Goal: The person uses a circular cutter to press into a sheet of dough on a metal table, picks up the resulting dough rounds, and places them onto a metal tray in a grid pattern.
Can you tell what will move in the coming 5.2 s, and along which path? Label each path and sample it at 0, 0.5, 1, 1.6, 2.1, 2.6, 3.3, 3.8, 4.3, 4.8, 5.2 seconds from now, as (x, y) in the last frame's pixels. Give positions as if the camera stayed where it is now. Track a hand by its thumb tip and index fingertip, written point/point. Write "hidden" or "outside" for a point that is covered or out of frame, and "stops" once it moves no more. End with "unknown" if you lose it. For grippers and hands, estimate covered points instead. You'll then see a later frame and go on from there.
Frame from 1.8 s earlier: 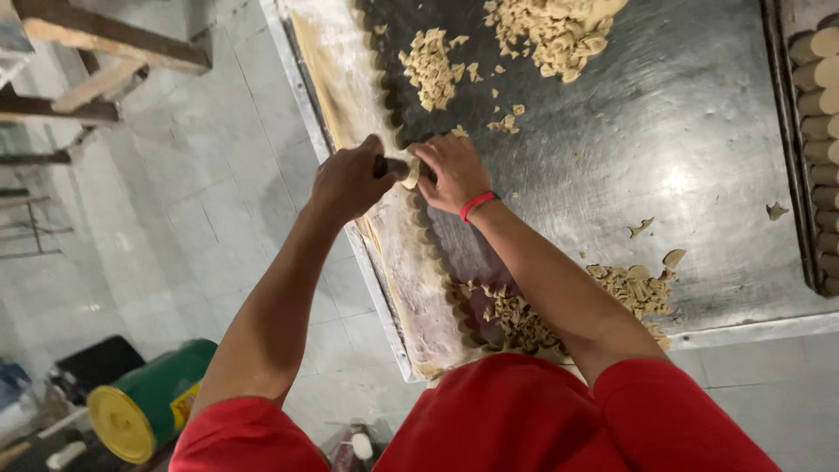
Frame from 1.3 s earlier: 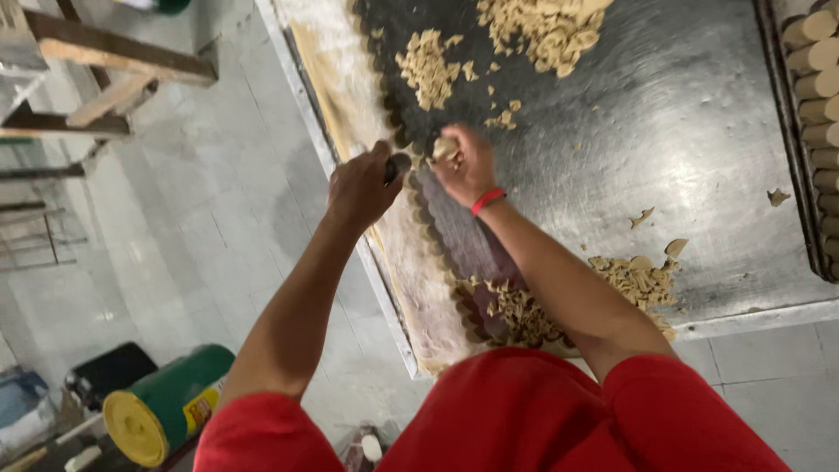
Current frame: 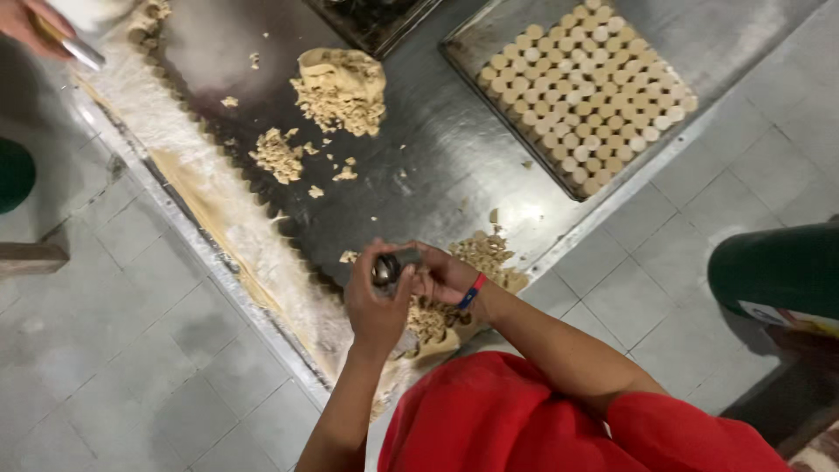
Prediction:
cylindrical metal dough cutter: (393, 265) (370, 298) (429, 340) (442, 319) (447, 312) (448, 303) (473, 205) (444, 312) (453, 373) (439, 369) (396, 347)
pale dough round: hidden (480, 163) (524, 34) (537, 19) (533, 37) (524, 34) (489, 180) (514, 63) (560, 4) (561, 5) hidden
left hand: (410, 267)/(388, 240) (382, 292)/(360, 275) (434, 334)/(402, 329) (447, 312)/(414, 307) (453, 306)/(420, 300) (454, 287)/(432, 281) (482, 185)/(484, 192) (451, 276)/(431, 272) (442, 332)/(427, 331) (440, 342)/(415, 337) (404, 339)/(383, 335)
right hand: (413, 253)/(398, 250) (491, 154)/(476, 143) (534, 48)/(515, 38) (539, 35)/(531, 28) (534, 43)/(537, 38) (519, 34)/(526, 34) (491, 176)/(485, 179) (508, 66)/(509, 66) (544, 24)/(540, 3) (567, 22)/(565, 16) (462, 197)/(457, 196)

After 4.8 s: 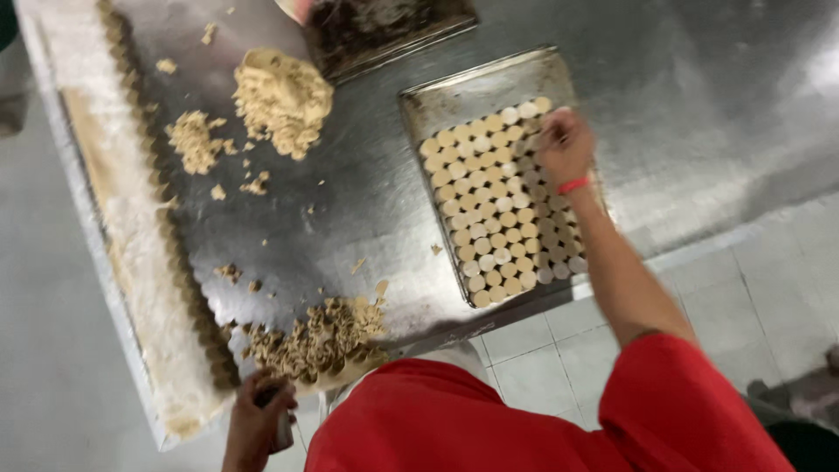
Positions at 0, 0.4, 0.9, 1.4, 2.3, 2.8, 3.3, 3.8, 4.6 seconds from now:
cylindrical metal dough cutter: (277, 413) (236, 379) (179, 394) (216, 380) (196, 371) (224, 362) (187, 357) (216, 352) (273, 293)
left hand: (288, 387)/(273, 369) (247, 375)/(230, 362) (187, 400)/(153, 391) (219, 388)/(211, 375) (201, 381)/(190, 369) (234, 368)/(229, 367) (185, 371)/(181, 354) (220, 357)/(212, 332) (299, 280)/(291, 249)
right hand: (544, 124)/(543, 118) (359, 260)/(357, 257) (247, 362)/(248, 349) (239, 374)/(237, 365) (237, 368)/(236, 346) (249, 354)/(240, 338) (252, 354)/(238, 327) (240, 364)/(238, 356) (304, 310)/(278, 302)

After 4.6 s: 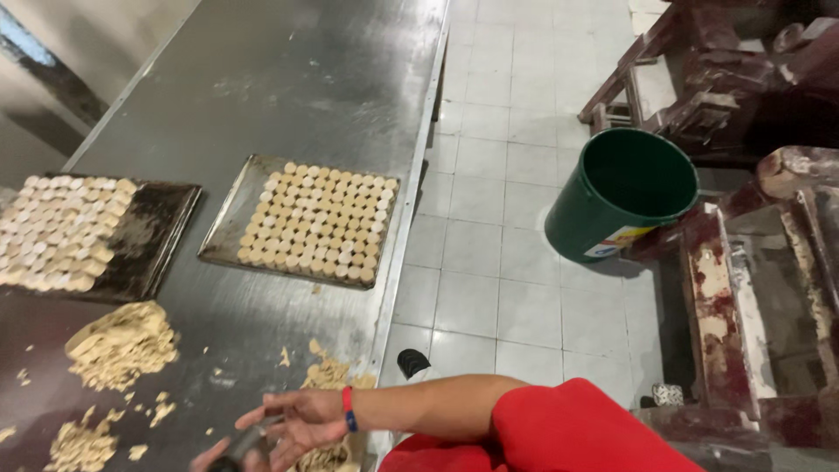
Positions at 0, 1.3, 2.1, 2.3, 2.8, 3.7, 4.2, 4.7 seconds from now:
cylindrical metal dough cutter: (244, 446) (315, 435) (327, 441) (322, 441) (316, 419) outside outside outside
pale dough round: hidden (236, 181) (221, 225) (255, 170) (278, 177) hidden hidden hidden
left hand: (251, 412)/(223, 404) (321, 411)/(296, 429) (334, 420)/(310, 442) (331, 417)/(304, 439) (324, 401)/(300, 417) outside outside outside
right hand: (263, 407)/(241, 427) (243, 196)/(234, 190) (231, 226)/(216, 231) (257, 177)/(258, 180) (283, 181)/(280, 179) (241, 450)/(214, 444) outside outside

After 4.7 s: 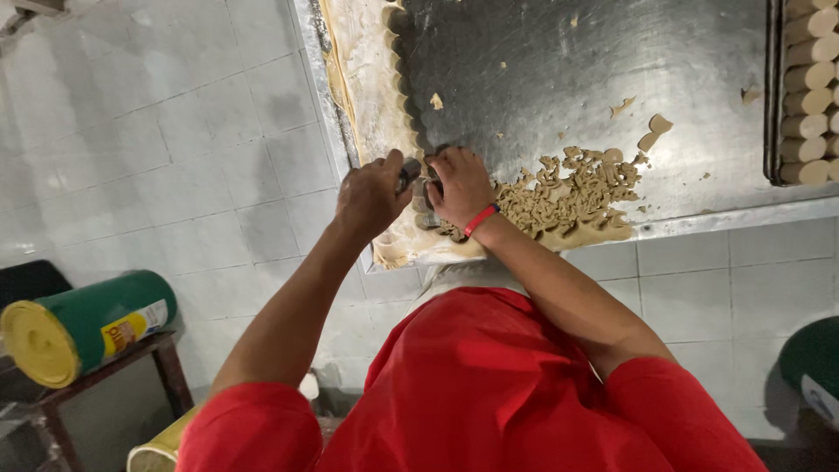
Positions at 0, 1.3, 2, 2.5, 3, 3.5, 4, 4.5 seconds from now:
cylindrical metal dough cutter: (406, 172) (416, 163) (401, 151) (411, 148) (456, 132) (601, 67) (518, 197) (541, 202)
pale dough round: hidden hidden hidden hidden (482, 144) (659, 91) outside outside
left hand: (411, 186)/(396, 169) (413, 173)/(414, 157) (396, 151)/(391, 140) (411, 155)/(410, 135) (481, 106)/(483, 76) (621, 78)/(606, 15) (525, 190)/(494, 166) (546, 202)/(514, 178)
right hand: (430, 185)/(432, 160) (431, 161)/(434, 152) (431, 165)/(432, 134) (425, 178)/(415, 164) (487, 132)/(469, 118) (687, 66)/(668, 63) outside outside

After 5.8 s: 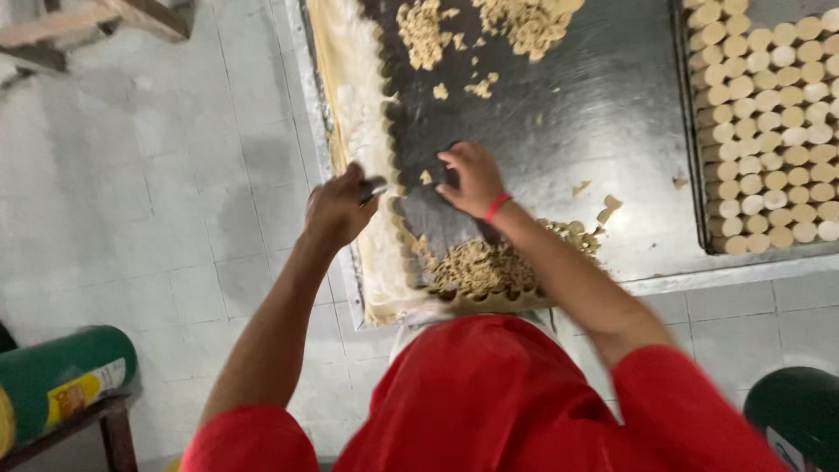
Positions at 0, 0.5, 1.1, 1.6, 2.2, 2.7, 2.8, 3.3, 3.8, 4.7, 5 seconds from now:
cylindrical metal dough cutter: (372, 187) (401, 200) (382, 179) (391, 204) (383, 172) (394, 196) (398, 204) (527, 196) (475, 240) (478, 247) (387, 226)
left hand: (375, 198)/(359, 182) (398, 210)/(390, 191) (380, 191)/(371, 176) (389, 206)/(393, 190) (384, 183)/(377, 164) (398, 197)/(402, 178) (403, 201)/(406, 184) (530, 206)/(528, 171) (480, 240)/(464, 210) (483, 254)/(461, 226) (395, 228)/(370, 212)
right hand: (438, 184)/(441, 155) (405, 211)/(409, 197) (395, 194)/(398, 176) (407, 182)/(405, 170) (387, 185)/(393, 168) (414, 225)/(416, 220) (427, 247)/(426, 237) (548, 171)/(517, 169) (720, 12)/outside (743, 20)/(740, 20) (657, 43)/(646, 65)

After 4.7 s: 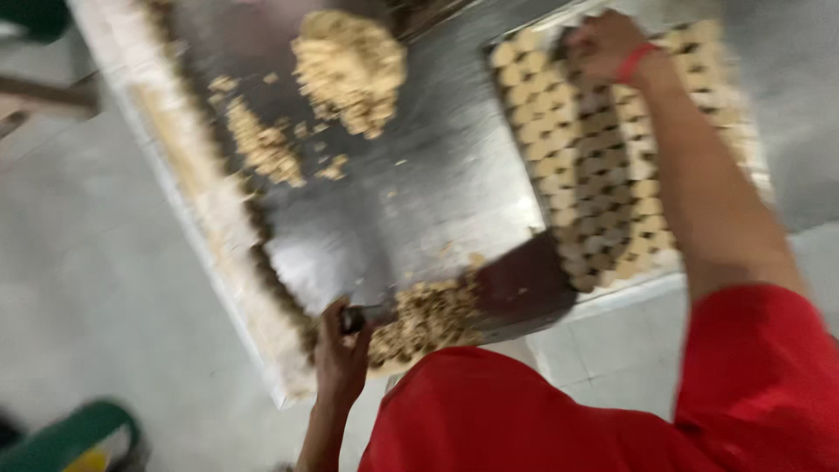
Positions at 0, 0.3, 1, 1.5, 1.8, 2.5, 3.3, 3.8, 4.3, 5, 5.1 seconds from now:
cylindrical metal dough cutter: (363, 317) (285, 307) (269, 228) (246, 221) (267, 220) (239, 204) (259, 201) (320, 251) (347, 252) (364, 298) (327, 288)
left hand: (369, 323)/(345, 300) (292, 307)/(265, 298) (274, 239)/(261, 216) (253, 233)/(241, 223) (263, 228)/(253, 214) (239, 215)/(228, 202) (262, 211)/(248, 193) (321, 255)/(313, 224) (364, 248)/(346, 225) (378, 298)/(356, 293) (336, 288)/(311, 285)
right hand: (569, 45)/(569, 44) (483, 95)/(480, 114) (288, 236)/(289, 225) (289, 225)/(280, 205) (272, 230)/(275, 215) (273, 217)/(265, 191) (274, 219)/(277, 217) (367, 248)/(362, 235) (488, 175)/(485, 167) (605, 55)/(597, 32) (595, 58)/(590, 39)

